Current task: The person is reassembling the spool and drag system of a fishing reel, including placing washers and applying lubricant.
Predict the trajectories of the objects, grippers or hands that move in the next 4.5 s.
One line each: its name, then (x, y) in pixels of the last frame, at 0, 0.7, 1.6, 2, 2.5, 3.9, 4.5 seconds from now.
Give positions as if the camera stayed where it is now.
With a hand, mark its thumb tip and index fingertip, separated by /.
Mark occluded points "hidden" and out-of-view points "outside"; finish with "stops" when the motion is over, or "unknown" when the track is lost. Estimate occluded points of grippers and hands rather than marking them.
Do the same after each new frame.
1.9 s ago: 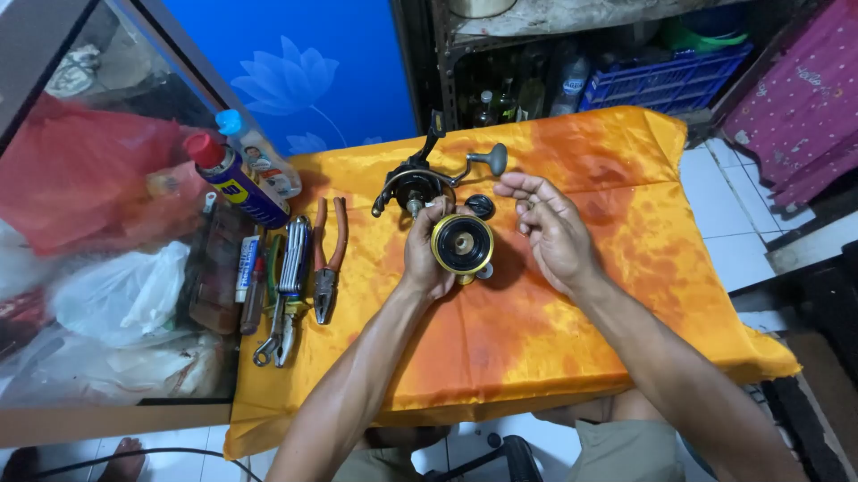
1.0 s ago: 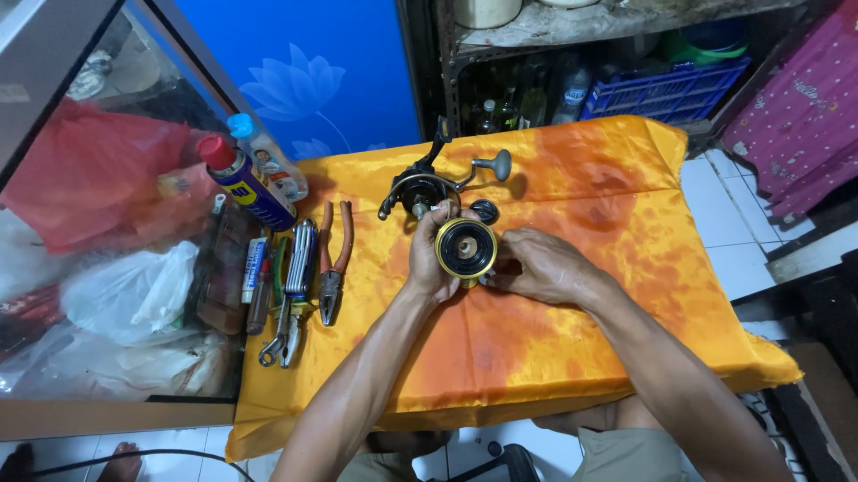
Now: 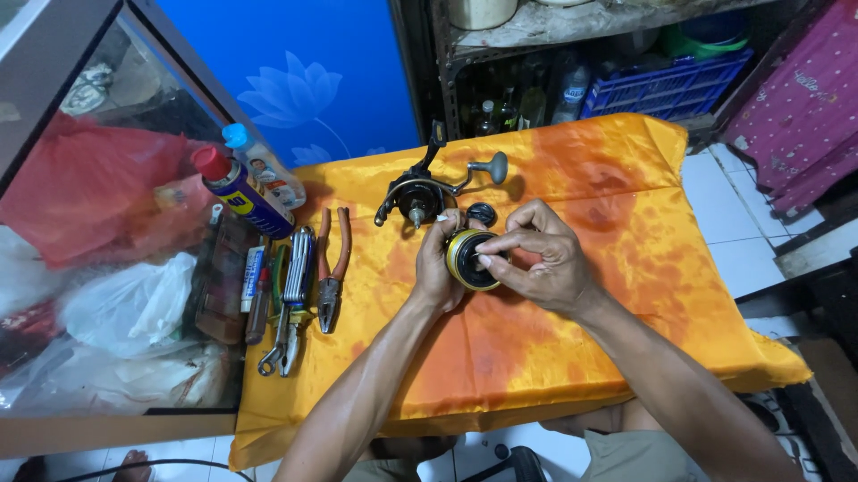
silver metal washer: (479, 256) (471, 257) (462, 252) (461, 253) (475, 252) hidden hidden
brown drag washer: hidden hidden (524, 252) (514, 234) hidden hidden hidden
right hand: (484, 255)/(483, 249) (484, 286)/(481, 263) (521, 271)/(513, 247) (503, 242)/(503, 184) (501, 241)/(506, 205) (482, 263)/(486, 200) (488, 243)/(476, 214)

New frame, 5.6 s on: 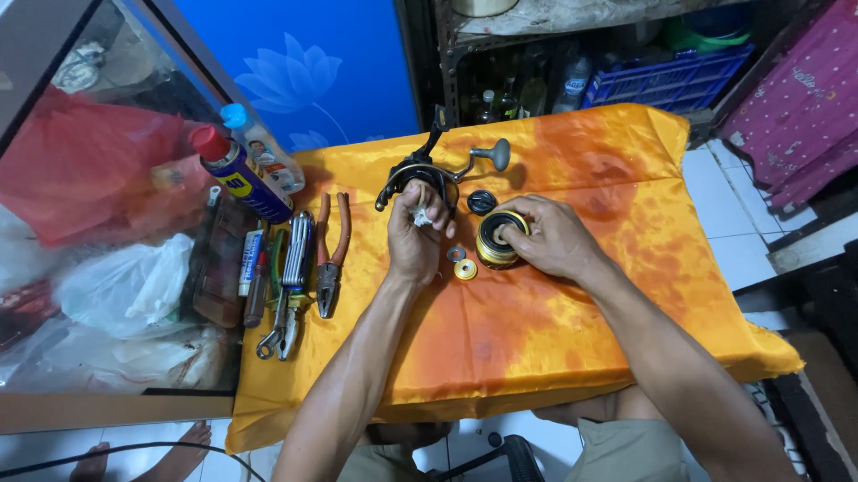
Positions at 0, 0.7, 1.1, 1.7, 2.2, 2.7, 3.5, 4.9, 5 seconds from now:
silver metal washer: (456, 253) hidden hidden (528, 180) (533, 184) (526, 189) (513, 208) (495, 230) (492, 231)
small white tissue wad: (421, 216) (421, 205) (424, 212) (460, 222) (478, 222) (463, 229) stops
left hand: (414, 184)/(421, 204) (425, 184)/(427, 165) (424, 188)/(435, 174) (494, 224)/(486, 202) (525, 260)/(503, 204) (520, 266)/(490, 214) (518, 255)/(485, 210) (517, 246)/(491, 209) (516, 247)/(490, 210)
right hand: (506, 235)/(496, 218) (454, 270)/(461, 258) (452, 260)/(460, 250) (539, 184)/(538, 159) (542, 191)/(540, 170) (532, 193)/(531, 182) (519, 206)/(520, 199) (509, 227)/(496, 223) (505, 230)/(493, 226)

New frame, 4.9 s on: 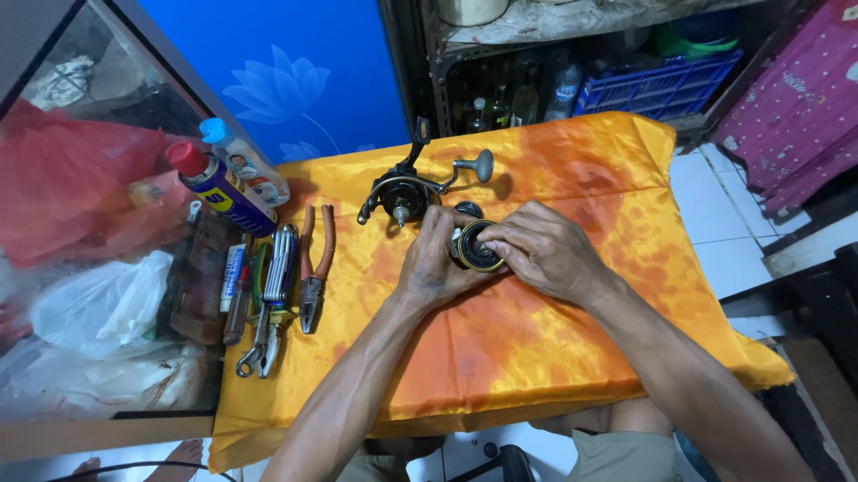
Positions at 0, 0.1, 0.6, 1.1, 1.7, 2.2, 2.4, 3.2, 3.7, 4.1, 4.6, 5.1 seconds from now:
right hand: (496, 240)/(483, 236) (493, 243)/(480, 239) (488, 245)/(479, 241) (486, 239)/(485, 234) (483, 240)/(484, 234) (489, 251)/(489, 232) (491, 264)/(495, 245) (481, 264)/(479, 239) (485, 267)/(478, 239) (489, 268)/(484, 242) (495, 266)/(500, 233) (489, 276)/(487, 249)

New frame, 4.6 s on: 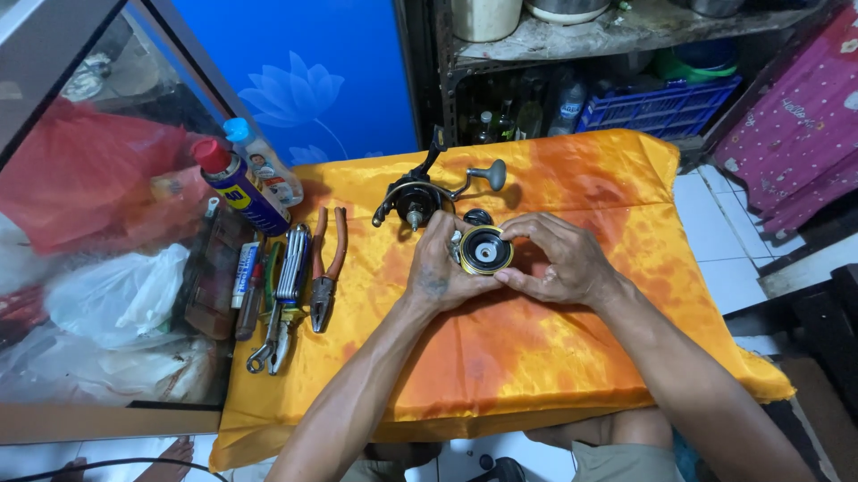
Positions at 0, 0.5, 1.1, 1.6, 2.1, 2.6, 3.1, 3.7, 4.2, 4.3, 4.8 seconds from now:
black and gold reel spool: (485, 250) (486, 252) (480, 248) (489, 262) (516, 283) (516, 281) (515, 277) (516, 282) (518, 283) (518, 284) (496, 260)
silver metal washer: (485, 252) (485, 252) hidden hidden (516, 283) (516, 281) (515, 279) (513, 284) (515, 283) (515, 284) (497, 261)
small white tissue wad: (456, 240) (460, 240) (462, 246) (464, 251) (489, 265) (487, 267) (488, 261) (492, 264) (489, 269) (489, 269) (465, 247)
left hand: (512, 277)/(477, 233) (509, 259)/(476, 236) (493, 251)/(464, 240) (507, 270)/(481, 239) (530, 311)/(516, 252) (532, 311)/(517, 253) (536, 311)/(511, 255) (534, 303)/(509, 261) (533, 303)/(512, 255) (533, 298)/(512, 255) (524, 281)/(494, 233)
right hand: (501, 270)/(506, 238) (495, 280)/(494, 254) (482, 290)/(476, 253) (503, 296)/(485, 267) (511, 313)/(534, 259) (511, 311)/(536, 259) (527, 308)/(539, 270) (514, 311)/(508, 286) (512, 314)/(530, 276) (512, 311)/(523, 280) (527, 302)/(552, 249)

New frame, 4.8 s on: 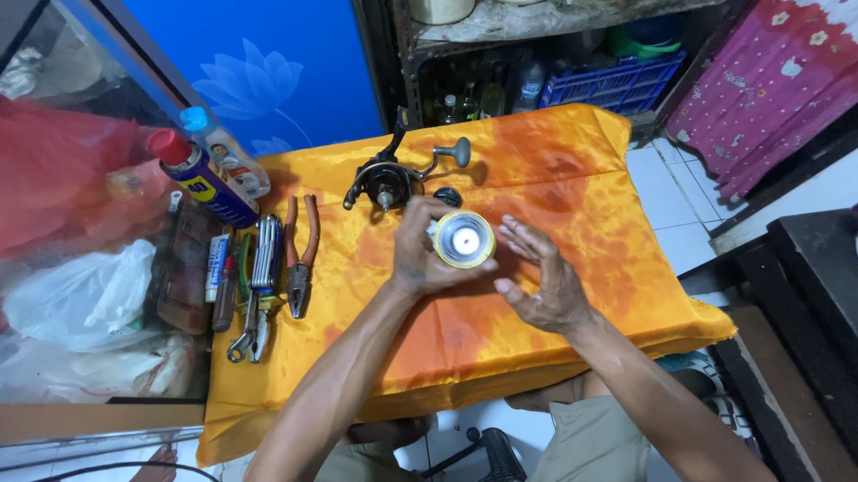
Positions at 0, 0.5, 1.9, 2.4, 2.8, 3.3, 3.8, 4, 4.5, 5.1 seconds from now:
black and gold reel spool: (464, 240) (418, 221) (460, 239) (465, 241) stops
silver metal washer: (465, 241) (419, 220) (460, 239) stops
brown drag washer: hidden (465, 249) hidden hidden (448, 212) (444, 209) (457, 218) (454, 220) (417, 192) (442, 219)
gold metal washer: hidden (439, 264) (475, 200) (473, 199) (475, 194) (476, 194) (469, 209) (475, 199) stops
small white tissue wad: (433, 229) (386, 218) (429, 236) (439, 230) (425, 230) (414, 226) (428, 226) (421, 231) (387, 208) (408, 231)
left hand: (493, 258)/(461, 214) (456, 233)/(404, 196) (485, 262)/(460, 211) (484, 270)/(464, 216) (451, 221)/(457, 189) (451, 210)/(448, 204) (461, 221)/(462, 212) (458, 225)/(457, 217) (418, 191)/(410, 189) (442, 216)/(437, 215)
right hand: (496, 279)/(517, 226) (479, 283)/(481, 257) (471, 206)/(469, 186) (476, 203)/(466, 188) (484, 205)/(475, 178) (483, 207)/(474, 179) (473, 215)/(463, 202) (479, 207)/(481, 191) (481, 206)/(468, 209) (475, 217)/(461, 209)

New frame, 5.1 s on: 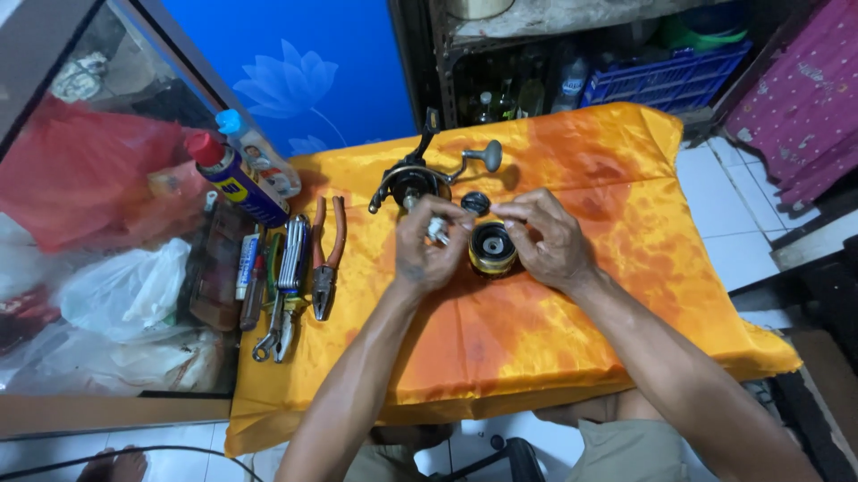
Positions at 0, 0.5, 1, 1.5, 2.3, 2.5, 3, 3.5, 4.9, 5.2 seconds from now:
brown drag washer: (473, 218) (489, 219) (499, 219) (494, 220) (504, 216) (497, 217) (484, 224) (487, 229) (506, 225) (500, 233)
gold metal washer: (509, 201) (505, 206) (509, 207) (511, 210) (517, 202) (514, 203) (505, 206) (507, 211) hidden (528, 222)
small white tissue wad: (437, 230) (454, 232) (462, 212) (475, 222) (466, 226) (474, 227) (473, 223) hidden (463, 239) (462, 240)
left hand: (473, 215)/(467, 214) (486, 222)/(486, 217) (458, 215)/(470, 165) (499, 231)/(493, 200) (459, 209)/(478, 201) (502, 231)/(491, 209) (479, 220)/(482, 229) (469, 221)/(483, 234) (504, 270)/(484, 216) (514, 273)/(489, 225)
right hand: (507, 218)/(493, 209) (501, 234)/(492, 215) (501, 223)/(496, 214) (501, 223)/(496, 217) (517, 209)/(505, 211) (509, 214)/(498, 209) (487, 236)/(487, 207) (490, 236)/(488, 215) (512, 217)/(513, 220) (507, 229)/(510, 229)

